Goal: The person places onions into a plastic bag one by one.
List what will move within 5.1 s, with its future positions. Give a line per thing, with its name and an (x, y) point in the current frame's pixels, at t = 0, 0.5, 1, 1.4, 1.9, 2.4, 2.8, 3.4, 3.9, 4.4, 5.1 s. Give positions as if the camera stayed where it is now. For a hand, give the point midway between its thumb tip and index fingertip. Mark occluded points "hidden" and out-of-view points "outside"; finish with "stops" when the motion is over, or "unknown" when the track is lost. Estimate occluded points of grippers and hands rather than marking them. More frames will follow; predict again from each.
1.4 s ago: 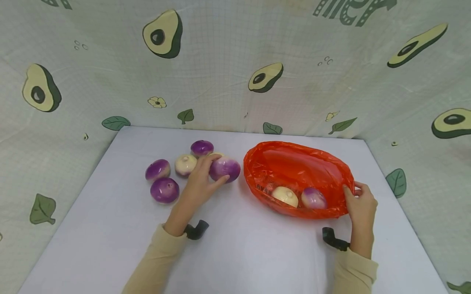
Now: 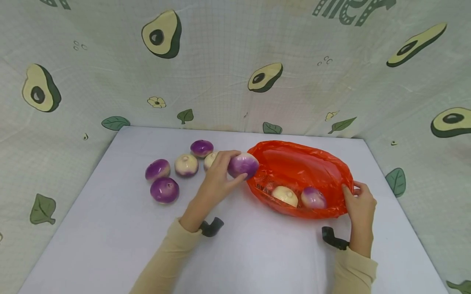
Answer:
purple and white onion: (243, 167) (250, 168) (255, 171) (258, 174) (263, 175) (266, 178) (268, 181) stops
left hand: (244, 165) (251, 168) (256, 171) (259, 174) (263, 176) (268, 180) (269, 183) (267, 185) (268, 183) (267, 183) (254, 182)

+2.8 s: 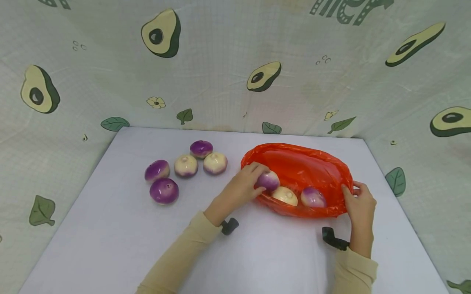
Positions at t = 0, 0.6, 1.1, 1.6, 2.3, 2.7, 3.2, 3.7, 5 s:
left hand: (268, 183) (267, 185) (268, 183) (267, 183) (253, 182) (242, 182) (226, 180) (207, 181) (165, 186)

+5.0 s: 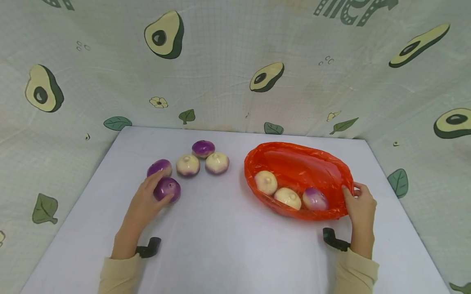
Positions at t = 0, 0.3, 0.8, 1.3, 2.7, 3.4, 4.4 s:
purple onion: (167, 190) (167, 190) (166, 190) (166, 190) (172, 187) (182, 183) (200, 181)
left hand: (167, 185) (163, 188) (160, 191) (161, 192) (168, 188) (178, 184) (196, 183)

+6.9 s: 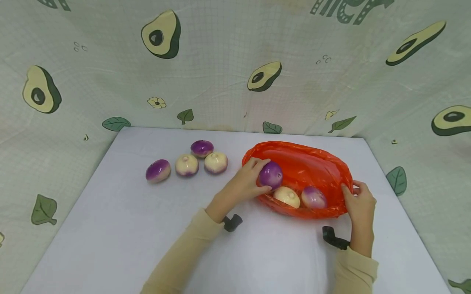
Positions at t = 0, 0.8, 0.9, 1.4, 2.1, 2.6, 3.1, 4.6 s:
purple onion: (269, 176) (277, 183) (277, 185) (275, 189) stops
left hand: (273, 176) (282, 184) (281, 185) (281, 189) (283, 189) (282, 189) (278, 188) (225, 172)

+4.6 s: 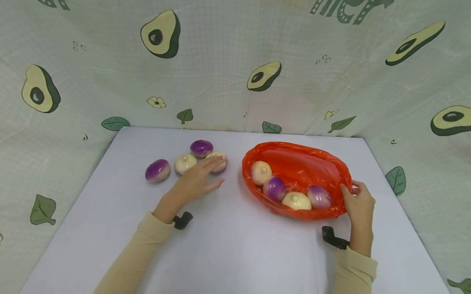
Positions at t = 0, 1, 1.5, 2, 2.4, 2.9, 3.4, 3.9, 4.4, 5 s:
purple and white onion: (158, 171) (158, 171) (158, 171) (159, 171) (159, 171) (158, 171) (158, 172) (161, 175) (165, 176) (183, 174)
left hand: (224, 172) (188, 165) (173, 165) (162, 169) (159, 168) (157, 170) (157, 171) (159, 175) (163, 177) (182, 175)

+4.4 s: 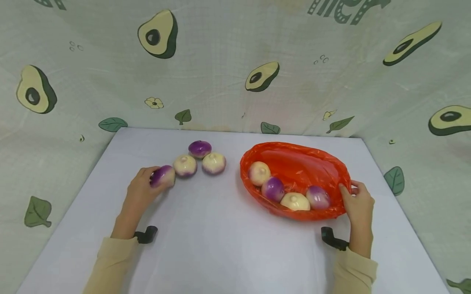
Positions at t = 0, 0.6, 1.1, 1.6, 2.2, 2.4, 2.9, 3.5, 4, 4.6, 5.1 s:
purple and white onion: (163, 177) (181, 175) (212, 171) (244, 169) (275, 169) (285, 171) (302, 169) (296, 171) stops
left hand: (161, 177) (180, 176) (211, 174) (244, 171) (278, 171) (288, 172) (300, 179) (297, 178) (288, 174) (270, 167) (253, 161)

